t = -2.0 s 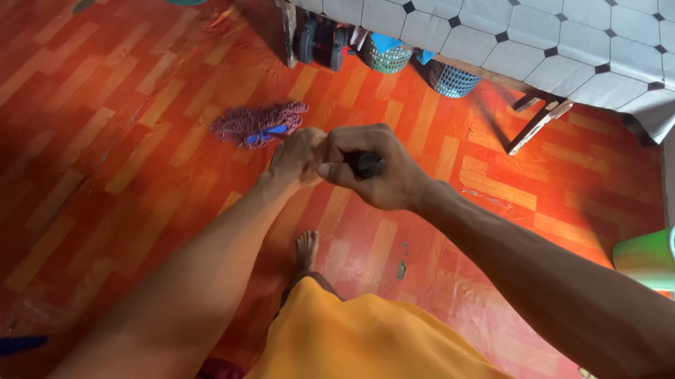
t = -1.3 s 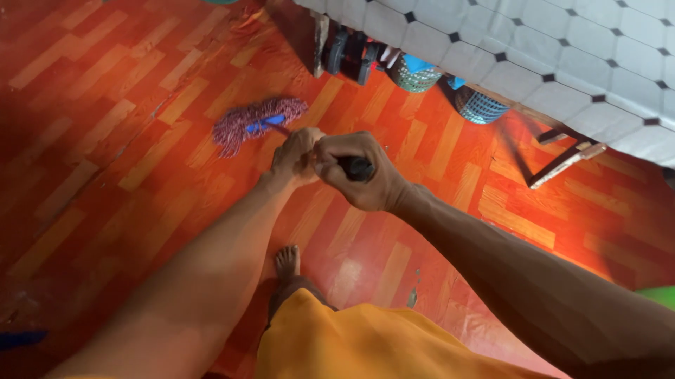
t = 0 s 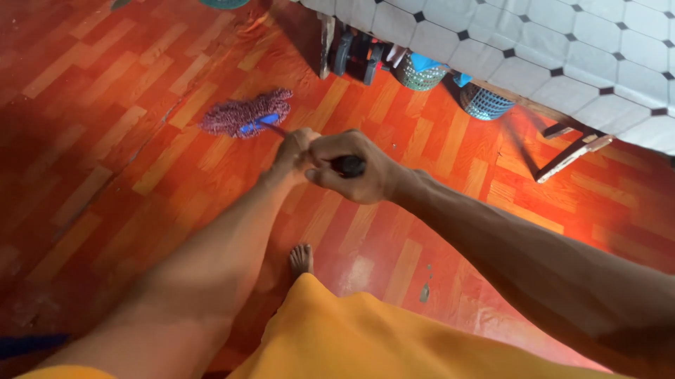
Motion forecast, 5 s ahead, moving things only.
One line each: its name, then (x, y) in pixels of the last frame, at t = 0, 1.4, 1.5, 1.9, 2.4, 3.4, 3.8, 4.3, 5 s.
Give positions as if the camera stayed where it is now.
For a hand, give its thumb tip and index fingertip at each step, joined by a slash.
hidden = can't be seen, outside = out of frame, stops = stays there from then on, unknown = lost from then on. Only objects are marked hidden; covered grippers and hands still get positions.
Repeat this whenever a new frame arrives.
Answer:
pink string mop with blue clamp and red handle: (257, 123) (324, 75) (326, 78) (373, 137) (481, 217) (511, 225) (509, 218) (521, 200) (537, 204)
left hand: (322, 152)/(323, 157) (355, 133)/(345, 129) (363, 134)/(356, 129) (425, 203)/(409, 197) (543, 275)/(525, 270) (560, 260)/(569, 273) (538, 254)/(520, 249) (530, 242)/(532, 236) (547, 250)/(553, 249)
right hand: (314, 173)/(344, 169) (341, 131)/(364, 134) (345, 132)/(371, 138) (433, 225)/(462, 236) (623, 317)/(653, 351) (658, 276)/outside (621, 256)/(642, 291) (581, 250)/(592, 274) (620, 245)/(613, 266)

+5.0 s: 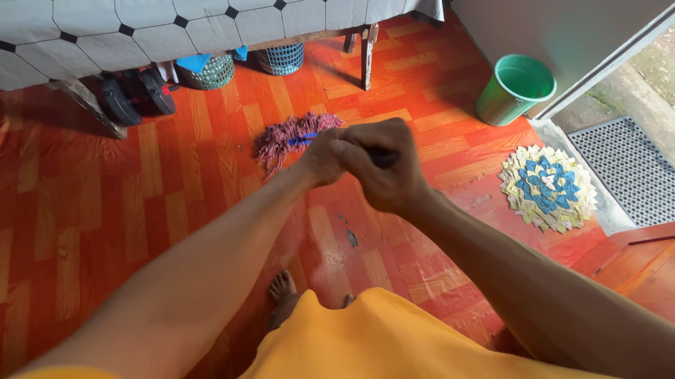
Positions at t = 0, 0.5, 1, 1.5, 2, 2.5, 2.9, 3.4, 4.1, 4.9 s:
pink string mop with blue clamp and red handle: (302, 140) (310, 134) (321, 151) (309, 95) (334, 86) (482, 120) (507, 115) (492, 86) (475, 80) (507, 97)
left hand: (356, 157)/(361, 152) (360, 165)/(349, 162) (378, 170)/(378, 170) (351, 135)/(342, 131) (390, 92)/(386, 92) (497, 156)/(493, 148) (517, 160)/(508, 155) (484, 129)/(479, 134) (478, 136)/(471, 135) (518, 142)/(527, 139)
right hand: (338, 143)/(354, 158) (332, 176)/(356, 187) (378, 162)/(394, 181) (326, 118)/(343, 131) (380, 65)/(383, 73) (529, 139)/(529, 145) (553, 153)/(561, 165) (514, 127)/(522, 132) (504, 129)/(522, 132) (558, 123)/(558, 129)

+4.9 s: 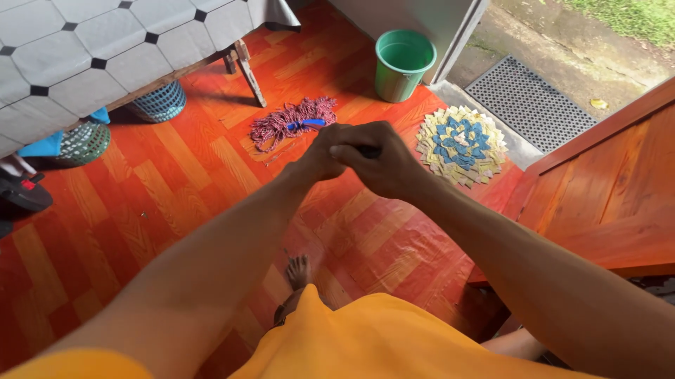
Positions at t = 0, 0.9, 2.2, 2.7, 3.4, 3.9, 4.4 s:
pink string mop with blue clamp and red handle: (304, 124) (329, 127) (343, 114) (346, 134) (361, 126) (356, 135) (356, 130)
left hand: (353, 153)/(360, 147) (383, 142)/(386, 138) (376, 148)/(384, 142) (404, 148)/(402, 147) (393, 165)/(410, 160) (414, 157)/(425, 151) (391, 167)/(400, 158)
right hand: (336, 151)/(345, 154) (367, 135)/(368, 142) (357, 141)/(361, 143) (399, 130)/(405, 146) (380, 167)/(383, 165) (406, 156)/(407, 158) (376, 170)/(383, 170)

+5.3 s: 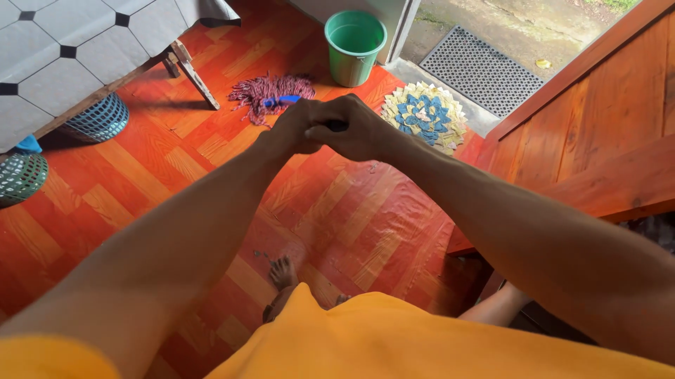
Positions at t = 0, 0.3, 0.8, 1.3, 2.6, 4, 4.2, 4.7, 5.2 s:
pink string mop with blue clamp and red handle: (281, 101) (276, 114) (275, 75) (249, 52) (270, 49) (323, 32) (320, 30) (358, 28) outside
left hand: (331, 128)/(342, 120) (338, 132)/(349, 121) (327, 104)/(331, 98) (314, 97)/(323, 86) (336, 56)/(337, 45) (361, 65)/(365, 61) (353, 77)/(356, 74) (391, 62)/(399, 54) (364, 45)/(366, 43)
right hand: (311, 135)/(322, 132) (322, 131)/(336, 132) (315, 101)/(323, 103) (295, 80)/(316, 79) (325, 28)/(337, 35) (355, 48)/(362, 53) (348, 59)/(355, 63) (398, 31)/(405, 41) (362, 22)/(365, 26)

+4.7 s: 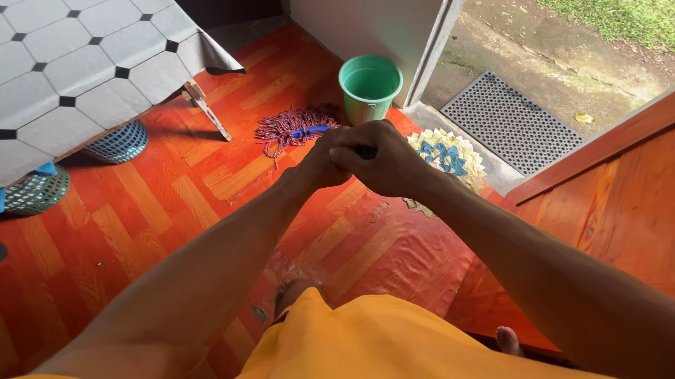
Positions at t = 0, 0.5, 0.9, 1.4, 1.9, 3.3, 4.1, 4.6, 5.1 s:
pink string mop with blue clamp and red handle: (308, 132) (303, 76) (298, 54) (295, 44) (298, 40) (368, 39) (344, 16) (332, 23) (315, 18)
left hand: (356, 156)/(365, 149) (344, 123)/(346, 121) (345, 92)/(347, 89) (340, 78)/(341, 75) (342, 81)/(345, 77) (397, 68)/(393, 68) (376, 49)/(371, 51) (374, 28)/(370, 31) (354, 53)/(352, 53)
right hand: (335, 155)/(345, 161) (324, 117)/(329, 119) (327, 69)/(333, 73) (320, 53)/(332, 61) (326, 52)/(330, 59) (424, 29)/(427, 37) (380, 35)/(388, 38) (378, 2)/(382, 10) (361, 35)/(374, 35)

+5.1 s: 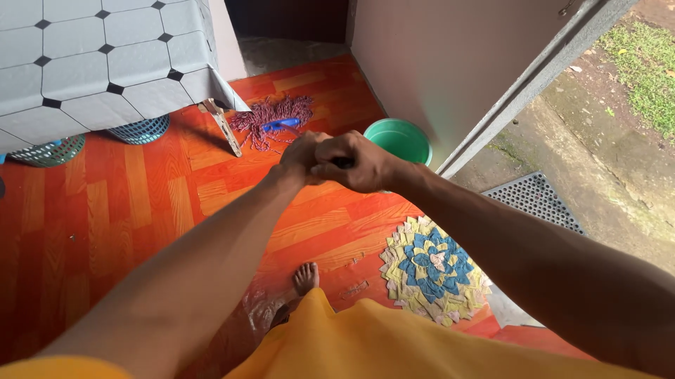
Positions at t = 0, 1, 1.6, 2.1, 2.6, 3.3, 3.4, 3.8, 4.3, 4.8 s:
pink string mop with blue clamp and red handle: (280, 124) (262, 115) (282, 135) (247, 74) (235, 41) (314, 92) (329, 92) (328, 56) (307, 12) (320, 22)
left hand: (332, 162)/(331, 160) (313, 145)/(313, 144) (348, 139)/(341, 138) (306, 100)/(301, 103) (288, 85)/(287, 92) (360, 121)/(359, 117) (363, 127)/(363, 123) (348, 114)/(346, 110) (334, 65)/(333, 68) (341, 82)/(340, 82)
right hand: (315, 173)/(335, 174) (300, 147)/(318, 148) (330, 141)/(353, 148) (286, 90)/(313, 89) (258, 76)/(272, 77) (330, 106)/(330, 109) (338, 111)/(338, 113) (324, 92)/(335, 98) (302, 39)/(304, 47) (314, 57)/(313, 64)

